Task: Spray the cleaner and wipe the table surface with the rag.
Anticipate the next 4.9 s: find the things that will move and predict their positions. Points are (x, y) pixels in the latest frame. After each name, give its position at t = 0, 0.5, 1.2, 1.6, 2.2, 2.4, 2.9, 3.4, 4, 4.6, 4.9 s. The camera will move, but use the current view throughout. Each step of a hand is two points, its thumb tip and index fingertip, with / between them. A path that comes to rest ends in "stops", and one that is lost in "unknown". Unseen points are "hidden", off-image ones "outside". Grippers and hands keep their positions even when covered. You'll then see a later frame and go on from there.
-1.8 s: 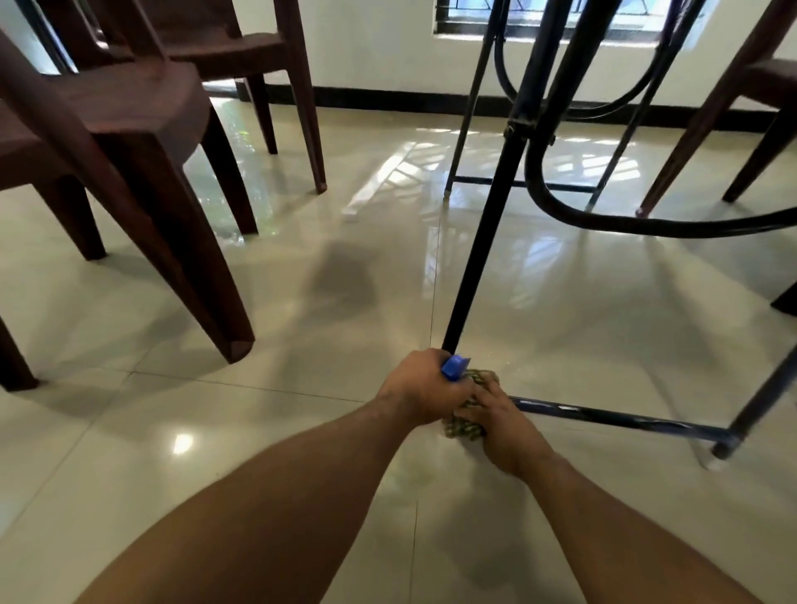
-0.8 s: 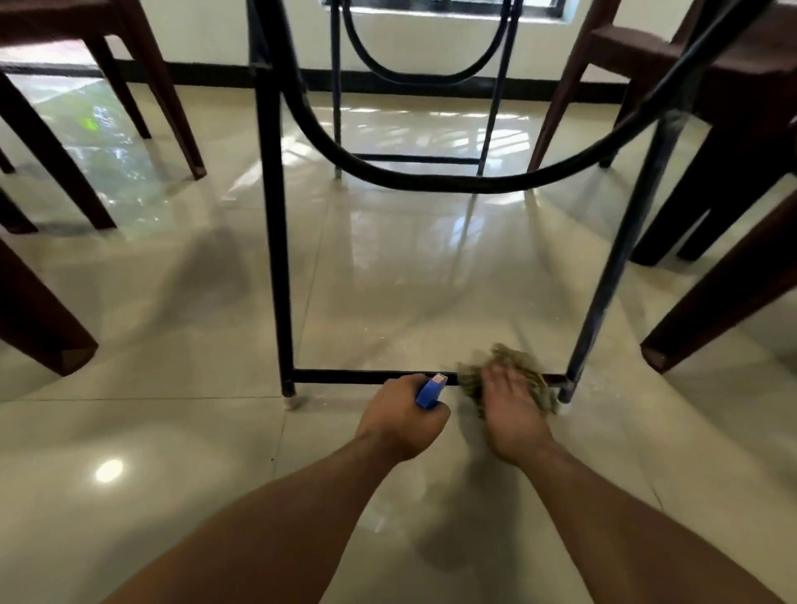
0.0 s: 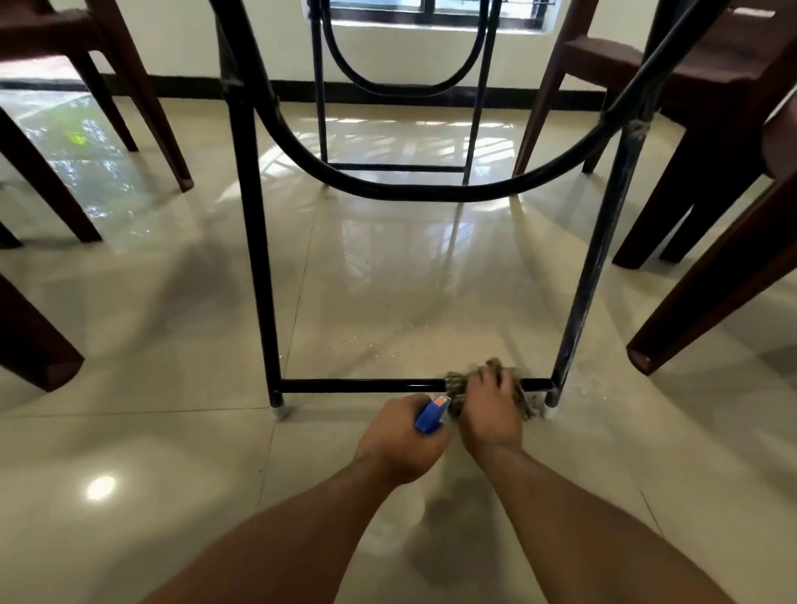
spray bottle with blue nozzle: (431, 416) (278, 386) (453, 362) (523, 343) (558, 329) (560, 340) (569, 275) (570, 230) (569, 202) (570, 197) (557, 211)
green checkered rag: (486, 389) (354, 400) (527, 410) (571, 401) (576, 364) (575, 362) (601, 302) (604, 262) (577, 272) (605, 232) (600, 189)
left hand: (446, 425)/(440, 428) (297, 394)/(293, 393) (466, 375)/(458, 378) (541, 357)/(524, 360) (570, 346)/(562, 351) (577, 353)/(570, 364) (589, 287)/(596, 291) (592, 242)/(593, 248) (594, 212)/(594, 214) (601, 203)/(603, 197) (582, 212)/(589, 201)
right hand: (473, 400)/(473, 366) (317, 405)/(303, 384) (548, 421)/(532, 392) (573, 397)/(565, 395) (546, 382)/(563, 370) (550, 371)/(570, 361) (574, 310)/(612, 287) (571, 285)/(580, 258) (553, 317)/(549, 282) (584, 244)/(593, 206) (576, 214)/(622, 159)

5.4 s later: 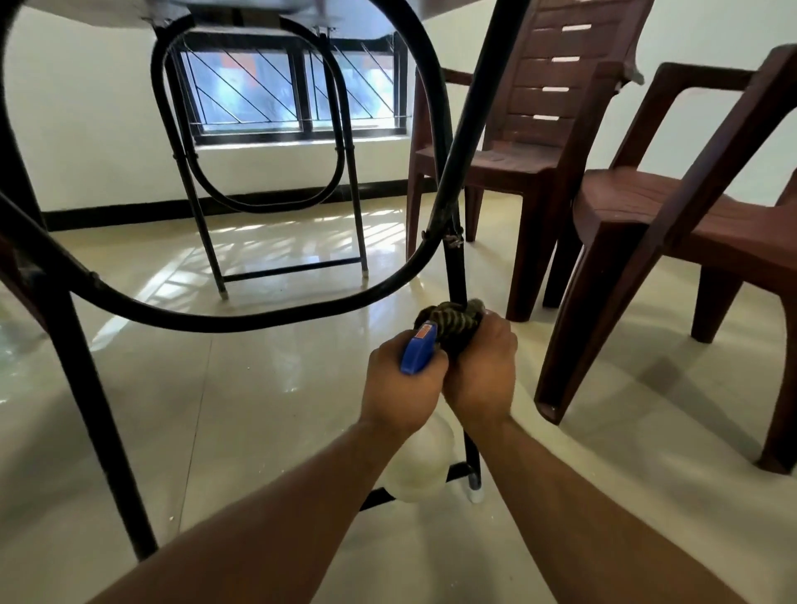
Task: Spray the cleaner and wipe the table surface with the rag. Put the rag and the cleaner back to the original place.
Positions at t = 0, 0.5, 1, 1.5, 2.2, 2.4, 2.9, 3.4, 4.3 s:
spray bottle with blue nozzle: (418, 351) (427, 380) (430, 390) (419, 388) (407, 472) (430, 505) hidden hidden hidden
green checkered rag: (451, 325) (462, 412) (461, 459) (464, 416) (480, 550) (520, 555) hidden hidden hidden
left hand: (438, 349)/(443, 348) (444, 382)/(439, 393) (443, 390)/(438, 400) (434, 390)/(427, 401) (427, 477)/(403, 489) (473, 511)/(431, 502) unknown
right hand: (444, 341)/(462, 326) (450, 422)/(462, 398) (460, 459)/(468, 442) (454, 424)/(463, 417) (504, 568)/(497, 523) outside/(541, 554) unknown

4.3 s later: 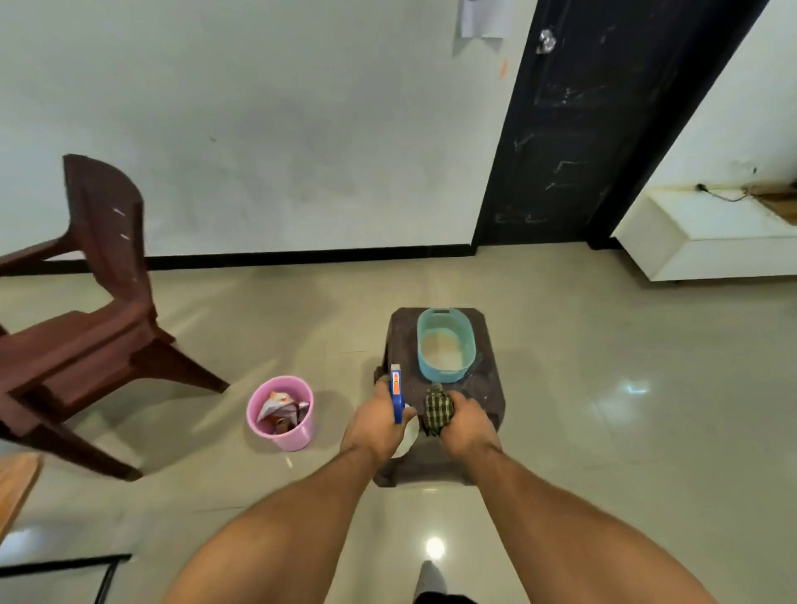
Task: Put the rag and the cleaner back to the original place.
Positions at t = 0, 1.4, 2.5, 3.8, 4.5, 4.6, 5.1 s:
spray bottle with blue nozzle: (397, 401) (449, 325) stops
green checkered rag: (437, 410) (459, 349) (463, 343) (478, 344) (449, 350) (451, 348) (456, 347)
left hand: (412, 405)/(390, 382) (444, 323)/(442, 304) (428, 323)/(421, 339) (461, 336)/(466, 334) (420, 335)/(417, 339) (422, 340)/(412, 341) (432, 343)/(428, 333)
right hand: (443, 427)/(441, 397) (460, 344)/(458, 332) (486, 328)/(488, 330) (506, 289)/(503, 310) (476, 325)/(468, 327) (480, 326)/(474, 326) (484, 342)/(481, 332)

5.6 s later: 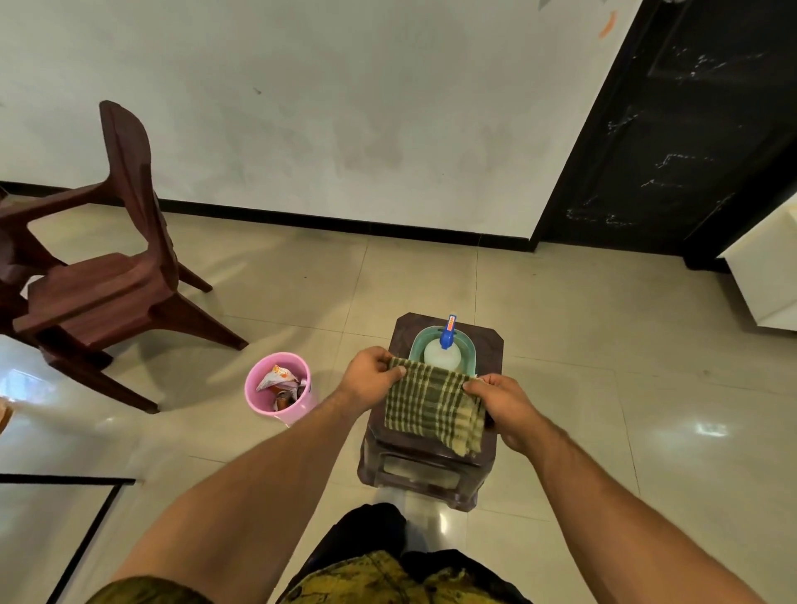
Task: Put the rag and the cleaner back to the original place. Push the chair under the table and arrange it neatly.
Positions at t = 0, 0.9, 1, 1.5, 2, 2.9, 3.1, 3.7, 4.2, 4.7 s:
green checkered rag: (435, 405) (442, 385) (444, 381) (431, 393) (441, 402) stops
left hand: (402, 371)/(395, 367) (424, 385)/(421, 384) (424, 378)/(418, 372) (419, 389)/(407, 377) (411, 403)/(402, 394) (256, 534)/(227, 502) outside outside unknown
right hand: (466, 386)/(468, 391) (459, 389)/(460, 373) (458, 384)/(456, 370) (447, 396)/(459, 396) (458, 416)/(461, 407) (280, 524)/(277, 482) outside/(148, 602) outside unknown

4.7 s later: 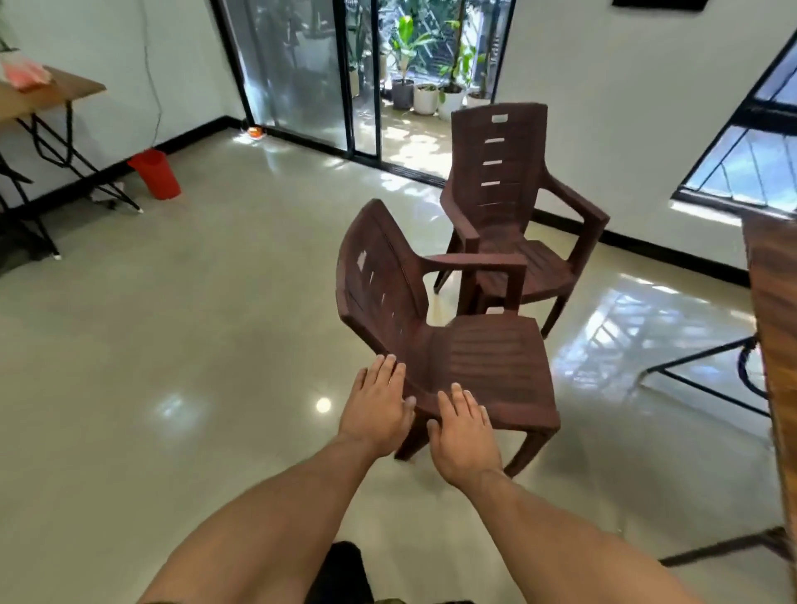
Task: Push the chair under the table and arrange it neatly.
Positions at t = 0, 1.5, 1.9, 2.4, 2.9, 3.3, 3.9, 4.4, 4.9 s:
brown plastic armchair: (448, 349) (417, 277) (400, 264) (404, 285) (485, 320) (555, 332) (503, 89) stops
left hand: (411, 391)/(399, 357) (367, 237)/(362, 244) (360, 236)/(359, 244) (380, 258)/(378, 266) (460, 283)/(460, 295) (519, 281)/(538, 287) (514, 243)/(546, 246) (472, 142)/(489, 141) (472, 100)/(481, 99)
right hand: (434, 412)/(441, 384) (327, 229)/(349, 257) (322, 233)/(347, 275) (332, 251)/(347, 299) (423, 285)/(431, 329) (501, 291)/(511, 336) (514, 246)/(549, 276) (470, 136)/(494, 146) (463, 97)/(482, 105)

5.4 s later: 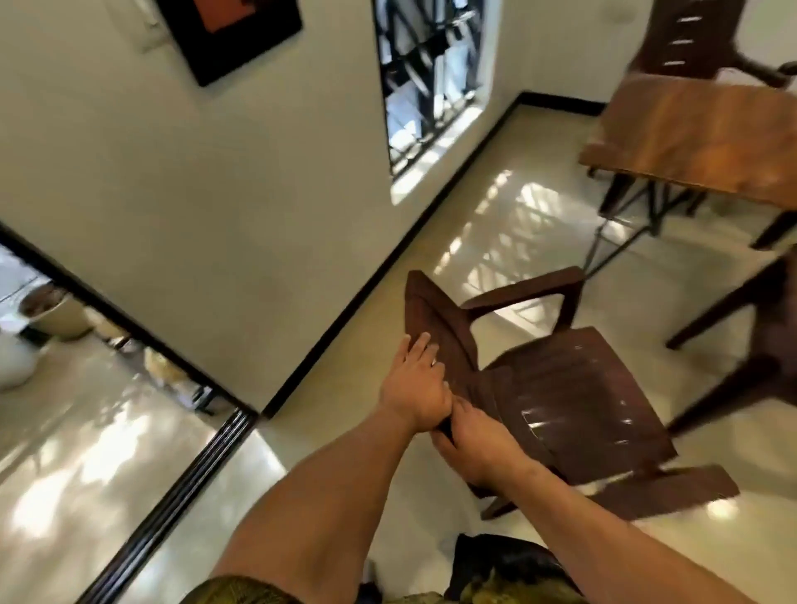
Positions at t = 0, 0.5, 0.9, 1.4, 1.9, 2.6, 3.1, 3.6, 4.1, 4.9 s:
brown plastic armchair: (766, 336) (766, 336) (766, 336) (766, 336) (766, 336) outside outside outside outside outside
brown plastic armchair: (529, 392) (526, 397) (544, 357) (583, 305) (612, 282) (630, 299) (633, 299) (639, 297) stops
left hand: (448, 379)/(438, 361) (460, 391)/(438, 385) (548, 382)/(520, 381) (679, 326)/(654, 320) (777, 277)/(739, 277) outside outside outside outside outside
right hand: (431, 424)/(437, 391) (431, 426)/(452, 436) (548, 410)/(561, 405) (685, 328)/(685, 326) (778, 279)/(779, 266) outside outside outside outside outside

